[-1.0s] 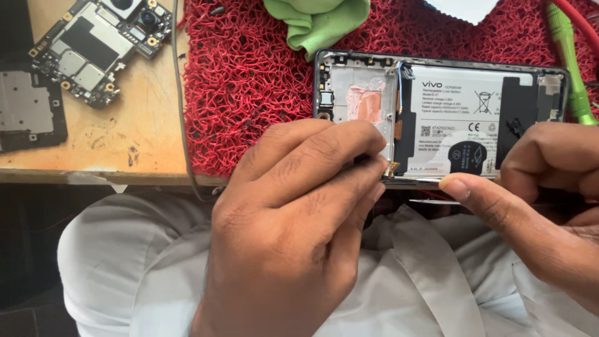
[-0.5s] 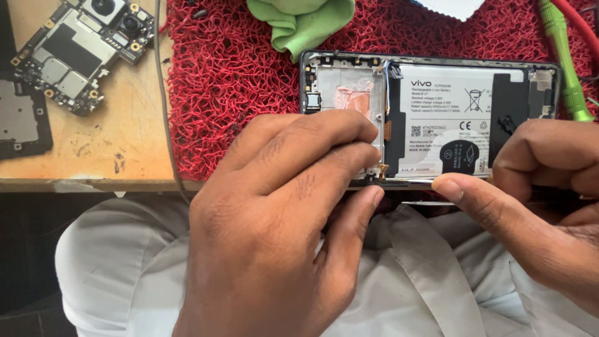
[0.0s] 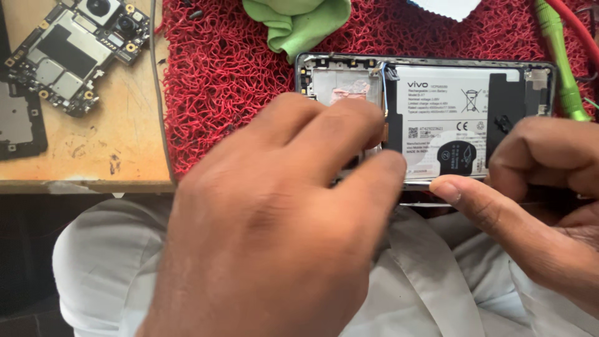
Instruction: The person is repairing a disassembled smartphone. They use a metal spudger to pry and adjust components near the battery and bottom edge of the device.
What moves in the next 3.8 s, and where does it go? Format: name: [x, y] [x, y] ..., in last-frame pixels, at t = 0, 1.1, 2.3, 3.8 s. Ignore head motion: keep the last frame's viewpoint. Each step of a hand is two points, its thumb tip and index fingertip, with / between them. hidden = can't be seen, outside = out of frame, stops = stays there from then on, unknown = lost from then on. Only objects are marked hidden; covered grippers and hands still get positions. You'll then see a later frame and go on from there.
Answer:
metal tweezers (spudger tool): [440, 205] hidden [512, 177] [486, 234]
left hand: [373, 203]/[382, 164] [434, 205]/[420, 204] [374, 205]/[382, 176] [319, 210]/[307, 170]
right hand: [462, 197]/[504, 199] [475, 225]/[477, 194] [493, 201]/[498, 160] [422, 184]/[433, 170]

